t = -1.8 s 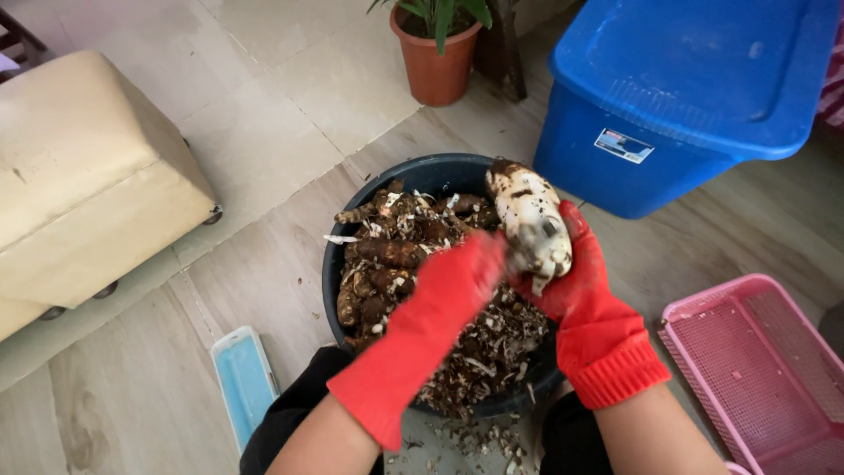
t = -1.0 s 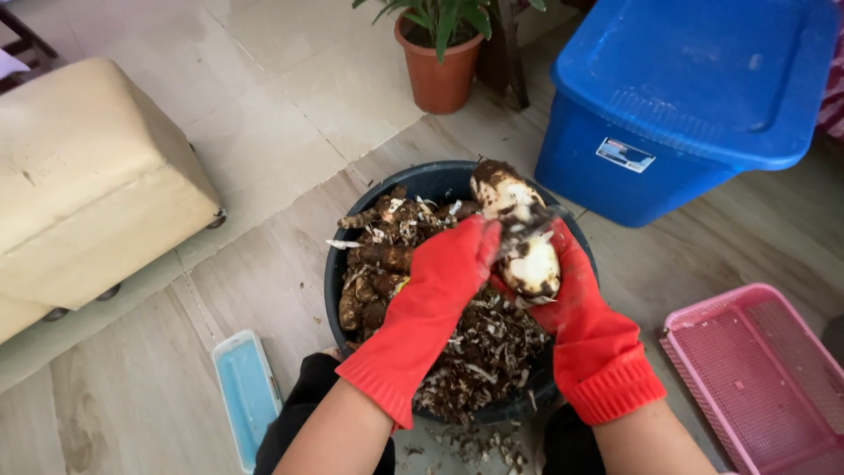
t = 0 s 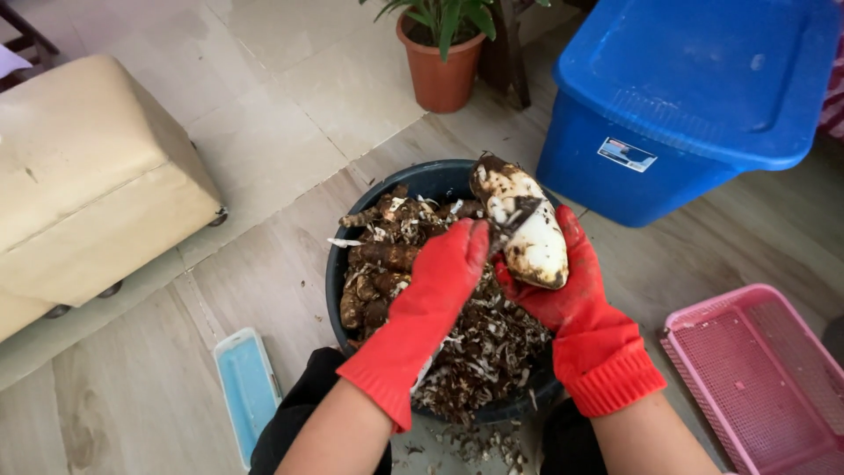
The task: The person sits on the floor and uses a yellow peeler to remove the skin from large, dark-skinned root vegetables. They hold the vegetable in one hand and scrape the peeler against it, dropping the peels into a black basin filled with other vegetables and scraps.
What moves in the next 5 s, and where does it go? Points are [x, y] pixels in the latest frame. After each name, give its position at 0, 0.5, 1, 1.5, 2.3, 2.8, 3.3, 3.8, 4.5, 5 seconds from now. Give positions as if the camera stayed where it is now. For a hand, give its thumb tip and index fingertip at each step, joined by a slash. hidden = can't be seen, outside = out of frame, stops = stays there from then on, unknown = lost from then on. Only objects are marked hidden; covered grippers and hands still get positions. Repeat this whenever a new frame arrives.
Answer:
large partly peeled taro root: [521, 222] [523, 224] [537, 227] [550, 239] [555, 239] [546, 231] [546, 223] [550, 220] [544, 231] [504, 237]
yellow-handled peeler: [484, 251] [485, 255] [503, 267] [501, 283] [494, 297] [518, 297] [522, 301] [511, 295] [466, 281] [437, 234]
left hand: [498, 233]/[484, 235] [497, 240]/[487, 246] [522, 261]/[506, 275] [523, 297]/[511, 290] [520, 280]/[498, 285] [530, 294]/[519, 294] [536, 289]/[529, 286] [507, 274]/[512, 281] [457, 223]/[470, 235] [435, 195]/[434, 201]
right hand: [567, 209]/[521, 219] [574, 212]/[529, 226] [569, 203]/[544, 231] [554, 228]/[516, 213] [592, 223]/[544, 225] [590, 209]/[529, 212] [584, 210]/[537, 207] [586, 219]/[536, 208] [649, 213]/[560, 181] [554, 243]/[512, 235]

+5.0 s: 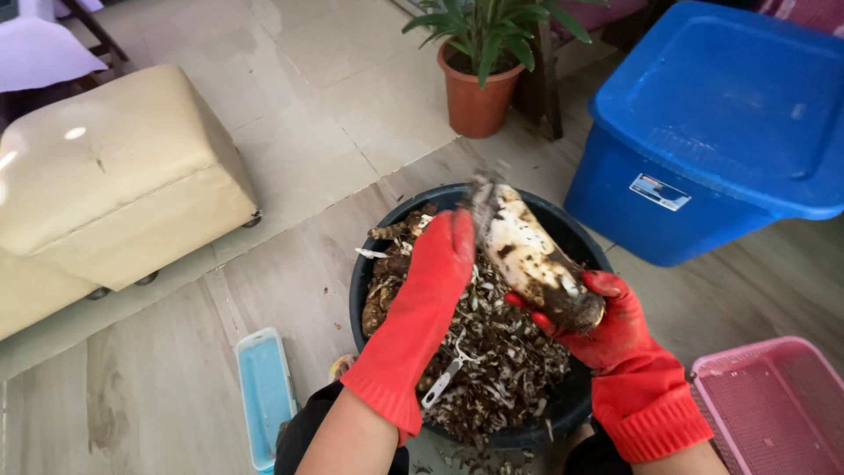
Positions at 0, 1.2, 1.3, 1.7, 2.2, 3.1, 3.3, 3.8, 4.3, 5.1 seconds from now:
large partly peeled taro root: [535, 259] [533, 257] [529, 255] [532, 243] [527, 246] [542, 242] [552, 238] [555, 239] [537, 243] [538, 242]
yellow-handled peeler: [470, 251] [485, 248] [480, 246] [491, 255] [481, 233] [505, 289] [500, 275] [522, 317] [510, 275] [512, 297]
left hand: [473, 213]/[469, 219] [491, 221]/[480, 240] [500, 230]/[488, 254] [517, 245]/[500, 262] [485, 203]/[475, 217] [516, 276]/[498, 288] [529, 276]/[517, 291] [530, 300]/[528, 306] [524, 260]/[504, 275] [521, 277]/[507, 285]
right hand: [585, 269]/[543, 258] [556, 262]/[543, 242] [553, 257]/[539, 239] [555, 254]/[547, 232] [546, 268]/[544, 221] [571, 241]/[570, 223] [575, 237]/[574, 217] [579, 237]/[549, 239] [553, 227]/[527, 241] [565, 227]/[539, 236]

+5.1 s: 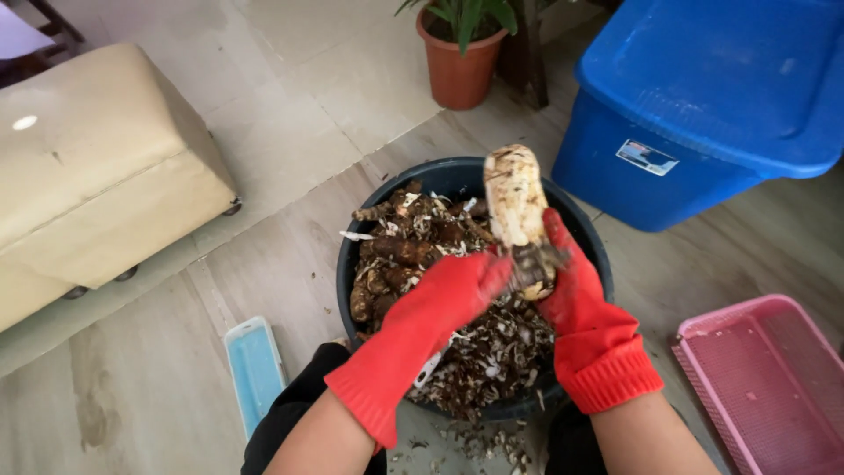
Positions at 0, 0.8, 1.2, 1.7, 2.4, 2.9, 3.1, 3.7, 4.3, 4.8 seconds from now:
large partly peeled taro root: [520, 220] [512, 230] [507, 234] [517, 221] [517, 227] [533, 227] [536, 226] [462, 317] [483, 342] [490, 329]
yellow-handled peeler: [496, 278] [485, 248] [479, 261] [485, 273] [472, 231] [488, 282] [463, 262] [407, 325] [435, 336] [467, 353]
left hand: [503, 257]/[490, 265] [502, 239]/[490, 230] [487, 239]/[476, 241] [502, 273]/[492, 285] [487, 230]/[481, 227] [504, 260]/[502, 287] [461, 238]/[460, 229] [426, 297]/[414, 290] [450, 322]/[441, 320] [485, 347]/[470, 355]
right hand: [547, 203]/[520, 213] [530, 226]/[523, 232] [530, 226]/[523, 234] [542, 196]/[515, 218] [542, 209]/[507, 224] [550, 195]/[512, 206] [565, 199]/[527, 209] [481, 299]/[456, 306] [496, 331]/[483, 335] [516, 329]/[500, 329]

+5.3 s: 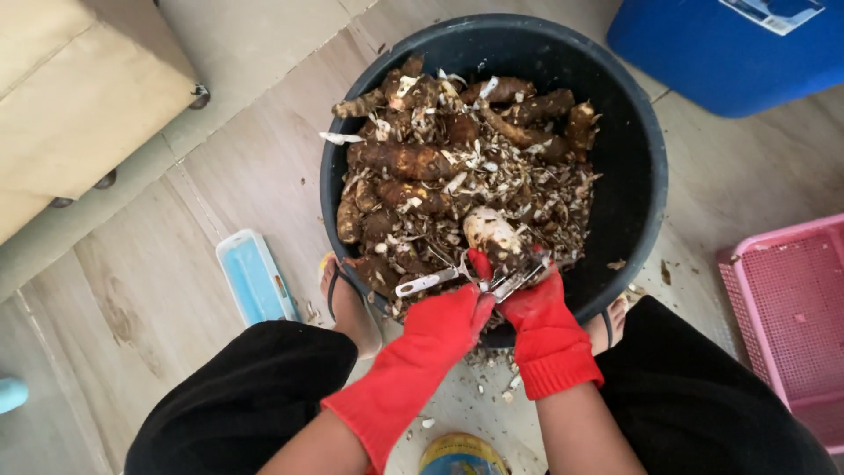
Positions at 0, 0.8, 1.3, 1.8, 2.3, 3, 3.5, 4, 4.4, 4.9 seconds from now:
yellow-handled peeler: [488, 298] [499, 303] [509, 297] [482, 267] [499, 294] [497, 295] [503, 309] [484, 286] [480, 278] [483, 256]
left hand: [494, 299]/[474, 308] [509, 312]/[486, 315] [516, 302]/[496, 301] [484, 263]/[473, 262] [508, 297]/[489, 299] [508, 316]/[488, 306] [512, 311]/[502, 316] [500, 287]/[483, 285] [493, 281]/[479, 286] [509, 275]/[485, 285]
right hand: [533, 249]/[511, 246] [532, 220]/[513, 223] [548, 230]/[532, 237] [549, 241]/[526, 250] [554, 237]/[510, 245] [552, 253]/[514, 250] [543, 234]/[501, 235] [552, 245]/[505, 244] [554, 247]/[505, 256] [547, 240]/[517, 248]

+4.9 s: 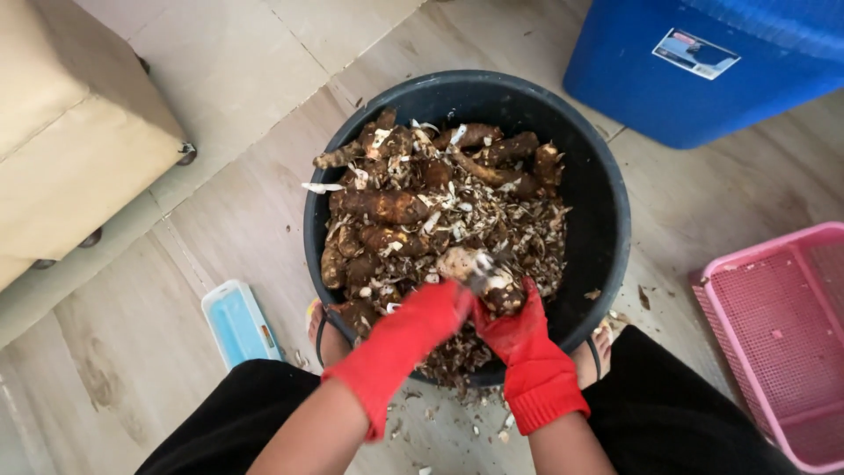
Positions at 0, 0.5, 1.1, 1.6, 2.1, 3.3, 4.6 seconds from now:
large partly peeled taro root: [483, 278] [477, 283] [471, 276] [474, 275] [479, 268] [470, 275] [461, 274]
yellow-handled peeler: [462, 292] [449, 287] [465, 311] [465, 315] [457, 292] [436, 283] [448, 312]
left hand: [487, 309]/[466, 319] [460, 288]/[445, 292] [477, 313]/[460, 310] [477, 328]/[464, 324] [459, 293]/[448, 295] [454, 278]/[450, 286] [454, 319]/[441, 314]
right hand: [523, 271]/[496, 281] [526, 269]/[499, 263] [509, 232]/[478, 246] [538, 253]/[491, 245] [544, 259]/[505, 248] [451, 297]/[471, 255] [496, 260]/[462, 258]

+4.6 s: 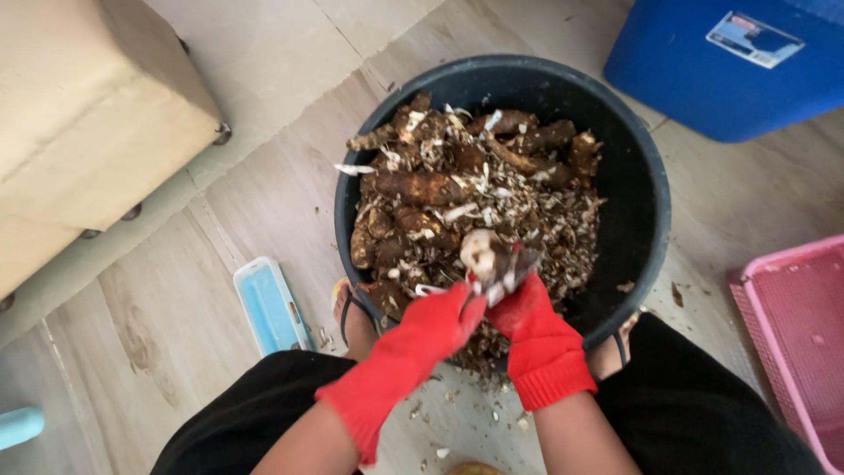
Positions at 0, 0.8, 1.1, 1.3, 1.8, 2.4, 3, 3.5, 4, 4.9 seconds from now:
large partly peeled taro root: [491, 260] [490, 270] [489, 270] [489, 270] [489, 270] [486, 273] [487, 269] [491, 266] [492, 265] [495, 284]
yellow-handled peeler: [479, 296] [462, 279] [442, 301] [445, 281] [487, 328] [459, 286] [487, 321] [454, 281] [476, 295] [418, 259]
left hand: [485, 303]/[471, 298] [481, 306]/[463, 306] [449, 301]/[435, 302] [457, 278]/[441, 278] [496, 326]/[478, 327] [474, 284]/[457, 292] [491, 321]/[475, 322] [465, 281]/[458, 287] [490, 304]/[472, 306] [423, 278]/[411, 252]
right hand: [527, 247]/[492, 245] [510, 258]/[493, 258] [509, 260]/[502, 256] [512, 259]/[490, 261] [504, 263]/[489, 269] [508, 265]/[497, 275] [521, 252]/[493, 247] [512, 254]/[494, 259] [514, 255]/[497, 256] [533, 287]/[528, 284]

